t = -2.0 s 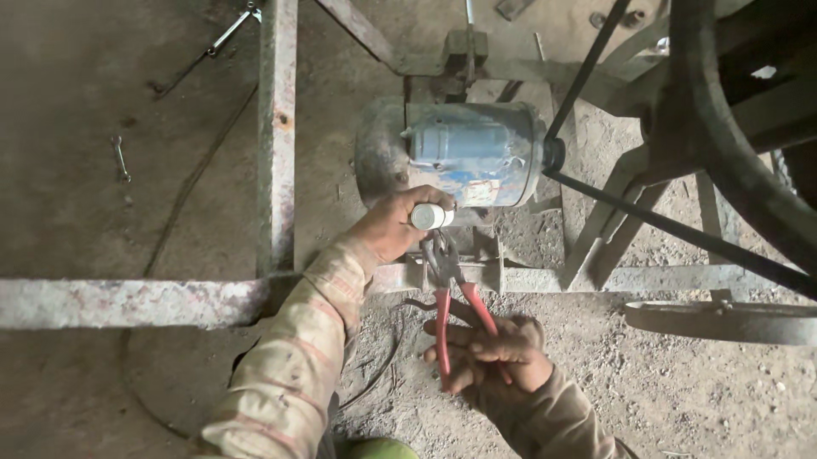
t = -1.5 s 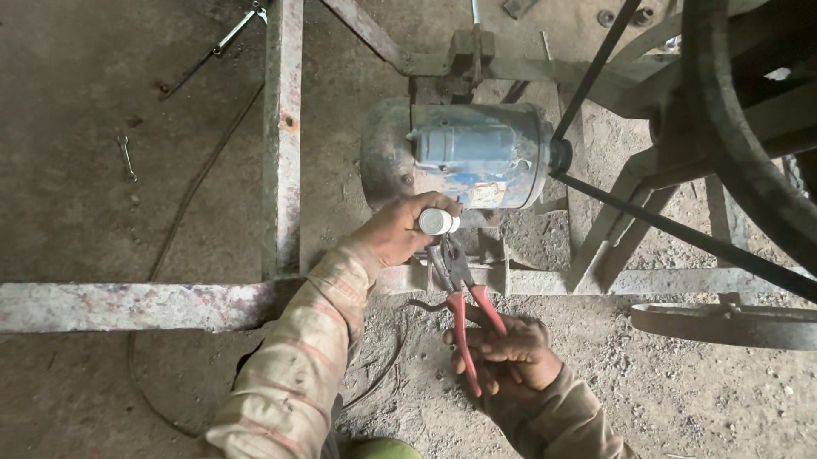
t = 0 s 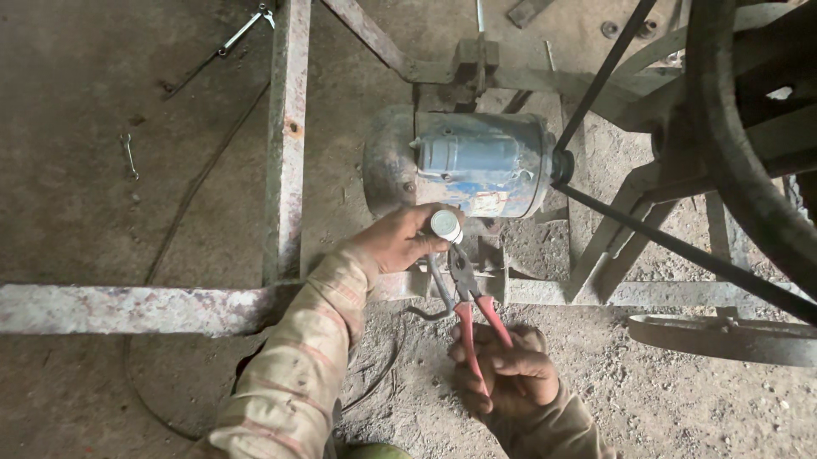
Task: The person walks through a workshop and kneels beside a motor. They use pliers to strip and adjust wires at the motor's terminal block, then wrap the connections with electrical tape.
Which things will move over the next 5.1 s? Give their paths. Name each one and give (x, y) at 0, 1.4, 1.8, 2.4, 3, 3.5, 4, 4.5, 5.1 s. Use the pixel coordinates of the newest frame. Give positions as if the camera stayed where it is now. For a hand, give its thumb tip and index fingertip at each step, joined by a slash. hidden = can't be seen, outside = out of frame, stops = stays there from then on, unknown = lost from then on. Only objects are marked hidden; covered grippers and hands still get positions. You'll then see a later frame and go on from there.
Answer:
red-handled pliers: (472, 303) (490, 313) (498, 336) (484, 333) (521, 340) (584, 317) (668, 320) (654, 300) (656, 308)
white cylindrical capacitor: (446, 226) (461, 226) (453, 222) (451, 218) (459, 223) (460, 226) (466, 243) (470, 235) (491, 259)
left hand: (448, 250)/(461, 217) (470, 235)/(457, 226) (465, 204)/(459, 219) (449, 231)/(456, 223) (459, 236)/(451, 218) (457, 244)/(450, 214) (455, 265)/(460, 223) (458, 259)/(456, 217) (455, 281)/(477, 234)
right hand: (502, 362)/(459, 326) (502, 363)/(490, 338) (505, 382)/(502, 381) (492, 393)/(494, 392) (539, 368)/(520, 333) (586, 360)/(592, 318) (642, 336)/(665, 329) (612, 305)/(663, 284) (512, 308)/(515, 288)

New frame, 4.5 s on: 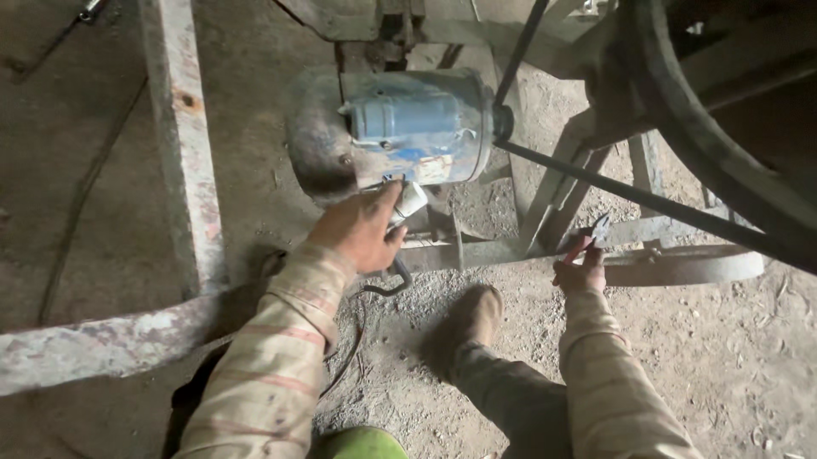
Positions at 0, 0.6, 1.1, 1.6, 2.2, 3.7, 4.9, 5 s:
white cylindrical capacitor: (407, 203) (432, 225) (427, 220) (416, 218) (417, 212) (419, 202) (431, 220) (430, 226)
left hand: (399, 229)/(391, 186) (399, 253)/(415, 201) (398, 232)/(398, 233) (385, 220)/(389, 217) (384, 214)/(389, 205) (397, 219)/(389, 186) (432, 236)/(409, 218) (427, 231)/(417, 212)
right hand: (550, 252)/(593, 225) (459, 271)/(460, 250) (448, 244)/(446, 246) (456, 222)/(442, 225) (451, 214)/(442, 221) (431, 177)/(432, 178) (460, 219)/(448, 219) (455, 225)/(444, 227)

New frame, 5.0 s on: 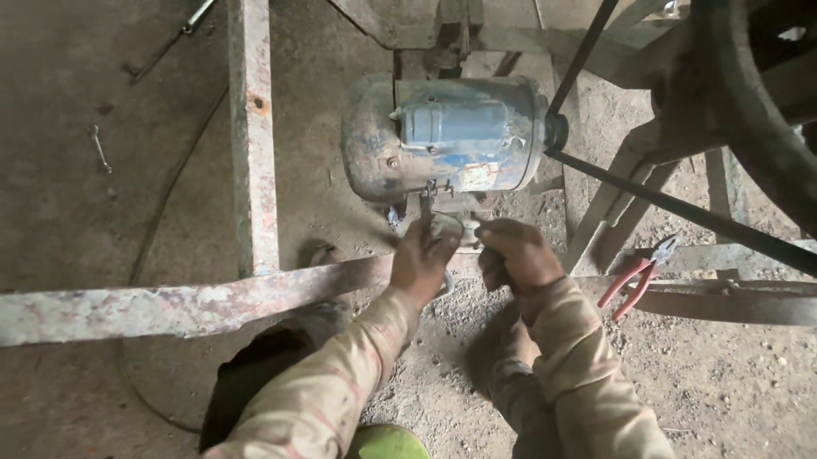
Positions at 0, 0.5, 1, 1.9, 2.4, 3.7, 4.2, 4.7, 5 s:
white cylindrical capacitor: (461, 232) (471, 254) (473, 259) (463, 222) (455, 215) (461, 206) (458, 205) stops
left hand: (457, 236)/(449, 217) (459, 230)/(470, 235) (457, 235)/(464, 232) (448, 215)/(461, 220) (452, 226)/(452, 237) (438, 205)/(439, 179) (438, 193)/(435, 181) (424, 196)/(430, 185) (431, 212)/(417, 190)
right hand: (486, 233)/(476, 234) (491, 246)/(481, 239) (476, 237)/(472, 224) (473, 204)/(481, 201) (465, 198)/(474, 194) (482, 184)/(482, 182) (472, 204)/(465, 205) (464, 217)/(458, 200) (452, 222)/(452, 208)

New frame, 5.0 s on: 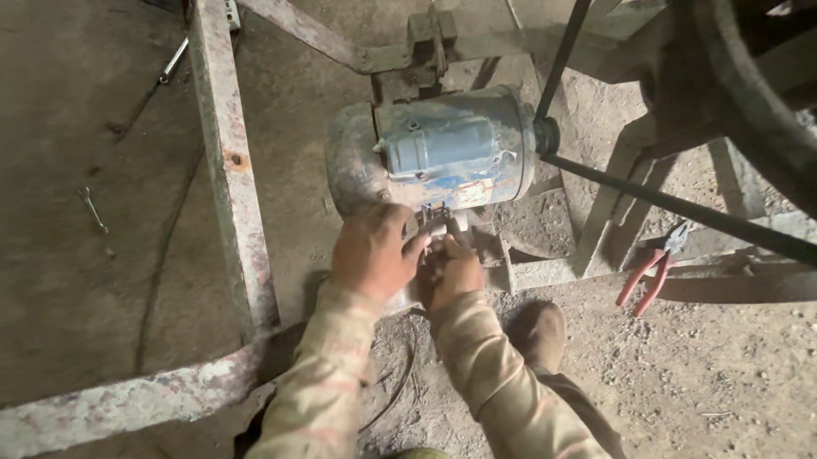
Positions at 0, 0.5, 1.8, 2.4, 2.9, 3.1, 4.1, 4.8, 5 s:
left hand: (425, 239)/(407, 219) (427, 242)/(414, 235) (432, 244)/(419, 235) (433, 242)/(416, 232) (454, 267)/(437, 246) (452, 272)/(437, 255) (441, 272)/(428, 263) (439, 271)/(426, 263) (447, 269)/(433, 260)
right hand: (450, 240)/(448, 225) (461, 235)/(455, 232) (482, 214)/(475, 202) (482, 212)/(492, 214) (487, 219)/(480, 210) (478, 230)/(472, 215) (449, 230)/(453, 217) (485, 217)/(485, 215) (491, 208)/(490, 199)

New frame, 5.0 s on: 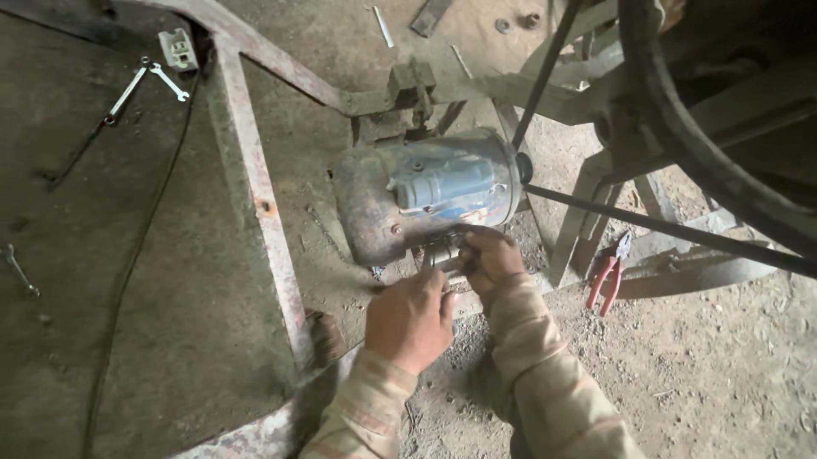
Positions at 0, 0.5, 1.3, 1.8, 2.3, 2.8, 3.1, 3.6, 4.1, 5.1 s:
left hand: (452, 293)/(438, 286) (453, 290)/(440, 284) (420, 264)/(404, 263) (406, 255)/(403, 263) (434, 283)/(430, 277) (457, 295)/(453, 285) (448, 301)/(436, 263) (451, 303)/(436, 253) (445, 290)/(429, 271) (451, 284)/(448, 281)
right hand: (470, 234)/(468, 226) (482, 230)/(483, 217) (504, 317)/(506, 300) (498, 314)/(498, 294) (448, 261)/(442, 267) (448, 261)/(443, 258) (460, 250)/(465, 261) (466, 246)/(471, 255) (471, 225)/(477, 233) (447, 231)/(451, 235)

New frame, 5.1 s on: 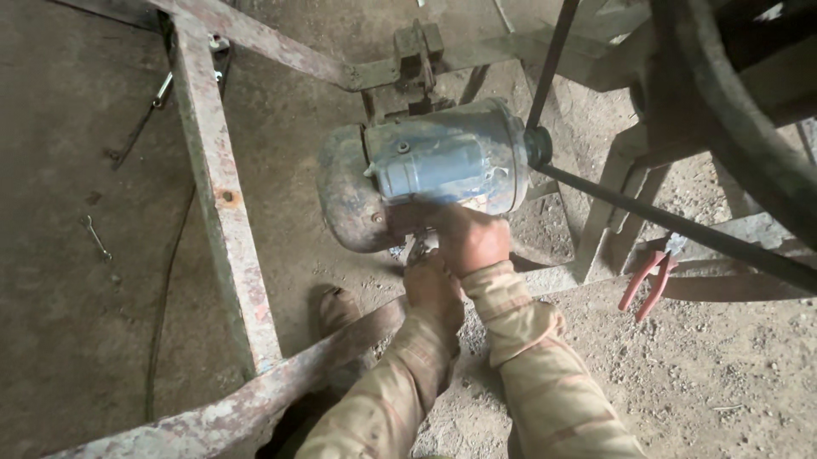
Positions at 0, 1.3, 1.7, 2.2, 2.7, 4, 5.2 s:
white cylindrical capacitor: hidden (454, 240) (445, 239) (454, 240) (454, 242) (468, 232) (469, 232)
left hand: (450, 270)/(448, 267) (428, 235)/(424, 236) (454, 258)/(453, 252) (431, 231)/(429, 224) (427, 239)/(424, 226) (441, 224)/(454, 213) (458, 225)/(438, 239)
right hand: (442, 214)/(446, 219) (482, 227)/(481, 232) (467, 223)/(471, 223) (462, 229)/(471, 219) (472, 221)/(479, 229) (454, 247)/(449, 247) (471, 238)/(472, 227)

